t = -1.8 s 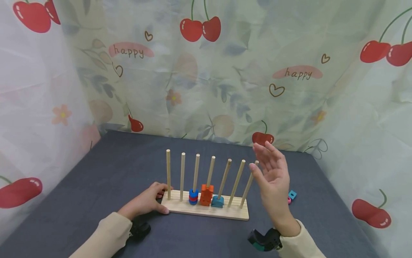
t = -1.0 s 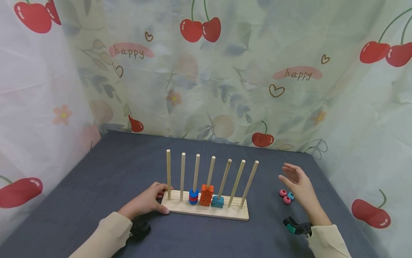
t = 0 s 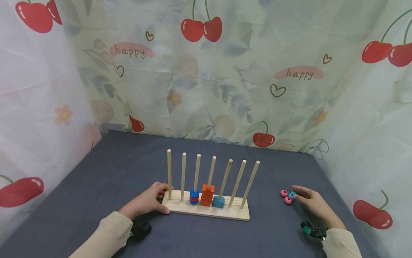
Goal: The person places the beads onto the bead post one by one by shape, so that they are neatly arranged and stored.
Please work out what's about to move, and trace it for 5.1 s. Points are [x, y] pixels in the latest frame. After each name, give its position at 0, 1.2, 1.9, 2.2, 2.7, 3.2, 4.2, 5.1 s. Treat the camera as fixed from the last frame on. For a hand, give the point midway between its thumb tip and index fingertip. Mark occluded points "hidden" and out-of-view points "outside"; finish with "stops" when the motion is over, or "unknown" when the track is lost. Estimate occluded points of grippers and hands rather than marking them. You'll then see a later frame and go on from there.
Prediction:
light blue wooden block bead: [292, 194] [295, 197] [295, 178] [288, 173] [279, 168] [275, 162] [241, 154] [230, 159]
right hand: [288, 189] [289, 195] [289, 175] [285, 170] [279, 163] [274, 160] [240, 155] [228, 158]

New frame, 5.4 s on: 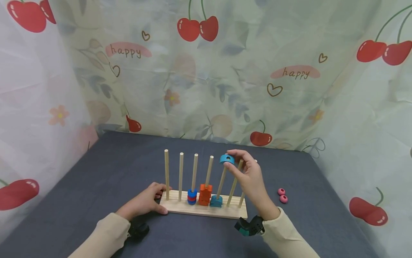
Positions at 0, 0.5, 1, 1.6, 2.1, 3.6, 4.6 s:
light blue wooden block bead: [227, 159] [226, 163] [222, 180] [218, 196] stops
right hand: [225, 158] [225, 161] [221, 176] [217, 192] [217, 192] [264, 156] [276, 180]

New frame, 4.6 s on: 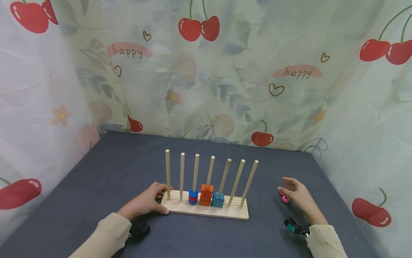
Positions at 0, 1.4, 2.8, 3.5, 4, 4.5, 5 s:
pink round bead: [281, 193] [274, 168] [246, 156] [241, 164] [235, 186] [230, 203] [229, 205]
right hand: [277, 180] [268, 162] [245, 154] [239, 163] [234, 184] [229, 200] [227, 200]

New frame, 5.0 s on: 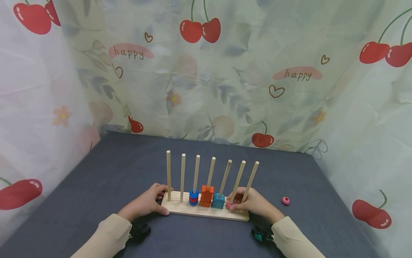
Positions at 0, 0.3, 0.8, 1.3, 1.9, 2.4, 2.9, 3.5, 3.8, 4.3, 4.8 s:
pink round bead: [286, 201] [286, 201] [286, 201] [286, 201] [285, 200] [277, 189] [267, 172] [265, 155] [257, 152] [246, 155] [244, 158]
right hand: [228, 201] [230, 199] [262, 185] [276, 191] [279, 197] [270, 187] [261, 169] [261, 153] [256, 150] [245, 155] [243, 157]

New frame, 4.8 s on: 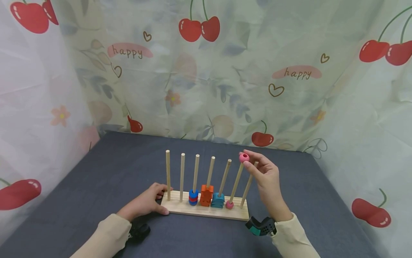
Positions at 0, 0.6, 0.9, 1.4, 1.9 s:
pink round bead: [244, 158] [241, 165] [237, 178] [231, 199] [230, 200]
right hand: [243, 156] [241, 163] [236, 177] [229, 196] [228, 199]

